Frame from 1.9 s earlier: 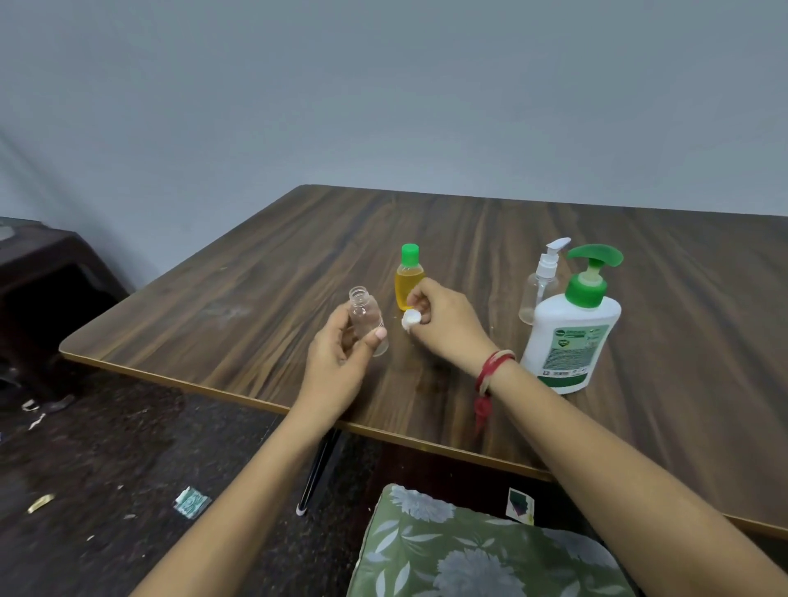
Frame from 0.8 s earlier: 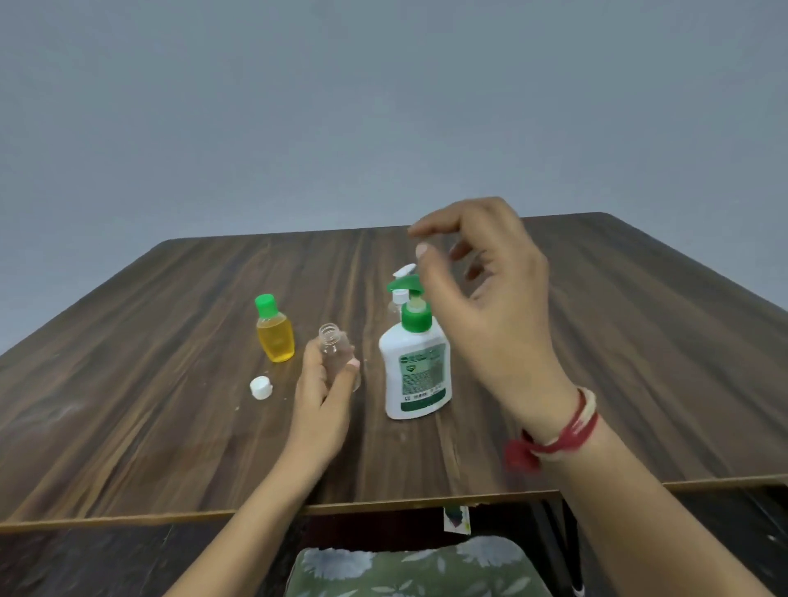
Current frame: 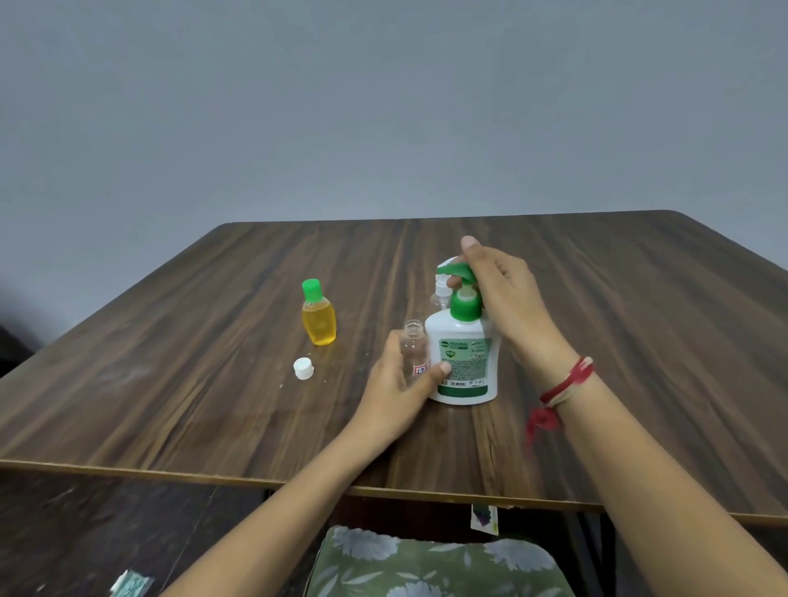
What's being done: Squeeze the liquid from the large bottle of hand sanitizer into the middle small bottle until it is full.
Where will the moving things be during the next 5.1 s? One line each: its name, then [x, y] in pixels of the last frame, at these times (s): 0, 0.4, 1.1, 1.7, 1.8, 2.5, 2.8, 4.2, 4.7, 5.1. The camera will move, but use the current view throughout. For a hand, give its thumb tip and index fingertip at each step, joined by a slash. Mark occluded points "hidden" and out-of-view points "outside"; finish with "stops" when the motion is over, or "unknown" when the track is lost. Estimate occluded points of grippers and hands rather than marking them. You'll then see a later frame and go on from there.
small clear plastic bottle: [415, 351] [408, 294] [420, 294] [417, 300] [417, 296] [408, 297] [408, 299] stops
left hand: [443, 363]/[428, 345] [421, 294]/[424, 283] [429, 277]/[415, 286] [405, 272]/[414, 296] [401, 270]/[413, 289] [381, 274]/[406, 297] [375, 276]/[405, 306] [383, 287]/[400, 315] stops
right hand: [465, 235]/[446, 277] [442, 234]/[424, 259] [444, 269]/[414, 262] [446, 280]/[415, 286] [442, 277]/[414, 284] [436, 278]/[415, 291] [434, 279]/[414, 292] [438, 281]/[415, 295] stops

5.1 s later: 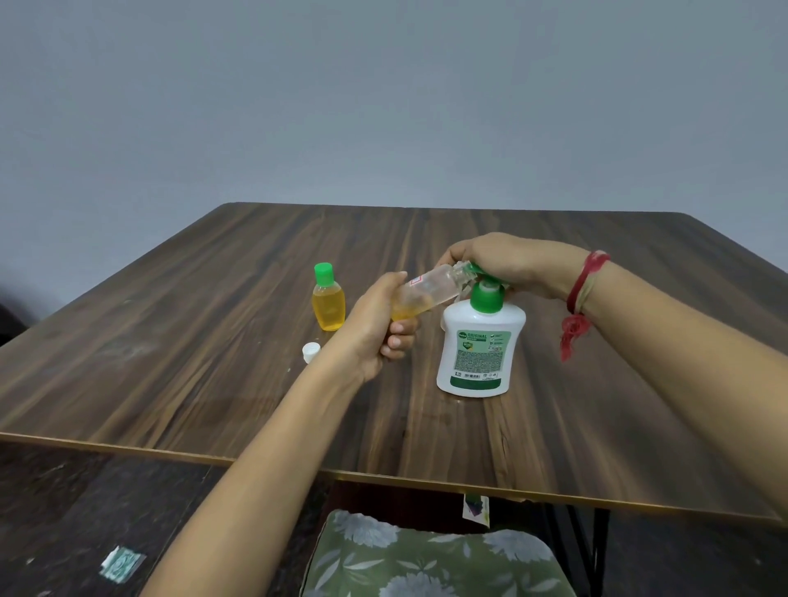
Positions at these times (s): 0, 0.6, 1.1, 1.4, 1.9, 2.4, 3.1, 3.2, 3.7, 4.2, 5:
left hand: [405, 277]/[421, 303] [406, 278]/[424, 307] [404, 281]/[422, 311] [406, 285]/[422, 314] [411, 284]/[429, 313] [407, 286]/[425, 315] [406, 285]/[429, 318] [408, 285]/[427, 318] [408, 283]/[421, 312] [411, 287]/[425, 315] [408, 283]/[419, 311]

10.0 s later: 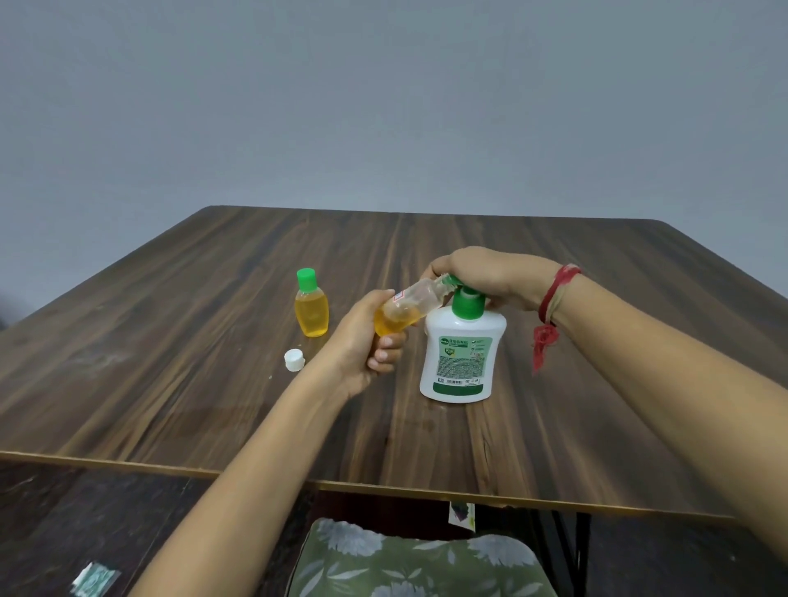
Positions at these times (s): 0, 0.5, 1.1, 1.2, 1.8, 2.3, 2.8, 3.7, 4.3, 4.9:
right hand: [441, 283]/[423, 299] [438, 275]/[423, 291] [439, 277]/[424, 295] [437, 276]/[422, 293] [442, 272]/[423, 293] [440, 280]/[422, 297] [439, 276]/[418, 291] [437, 268]/[416, 283] [438, 273]/[418, 289] [441, 279]/[418, 294]

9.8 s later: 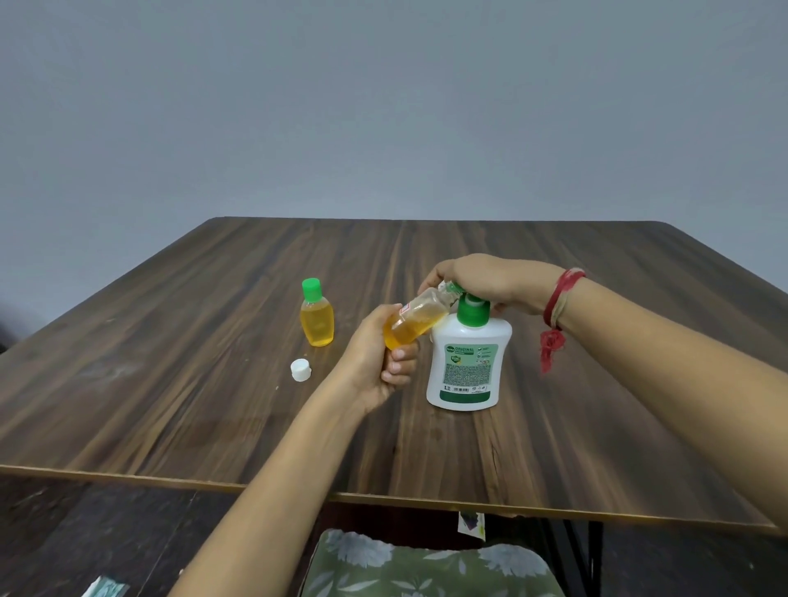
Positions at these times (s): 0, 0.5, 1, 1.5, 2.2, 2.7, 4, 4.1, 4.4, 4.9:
right hand: [440, 283]/[420, 300] [444, 282]/[420, 300] [445, 280]/[425, 300] [442, 287]/[422, 304] [448, 288]/[425, 309] [446, 287]/[424, 307] [446, 275]/[422, 289] [445, 269]/[424, 284] [448, 269]/[426, 286] [449, 280]/[424, 294]

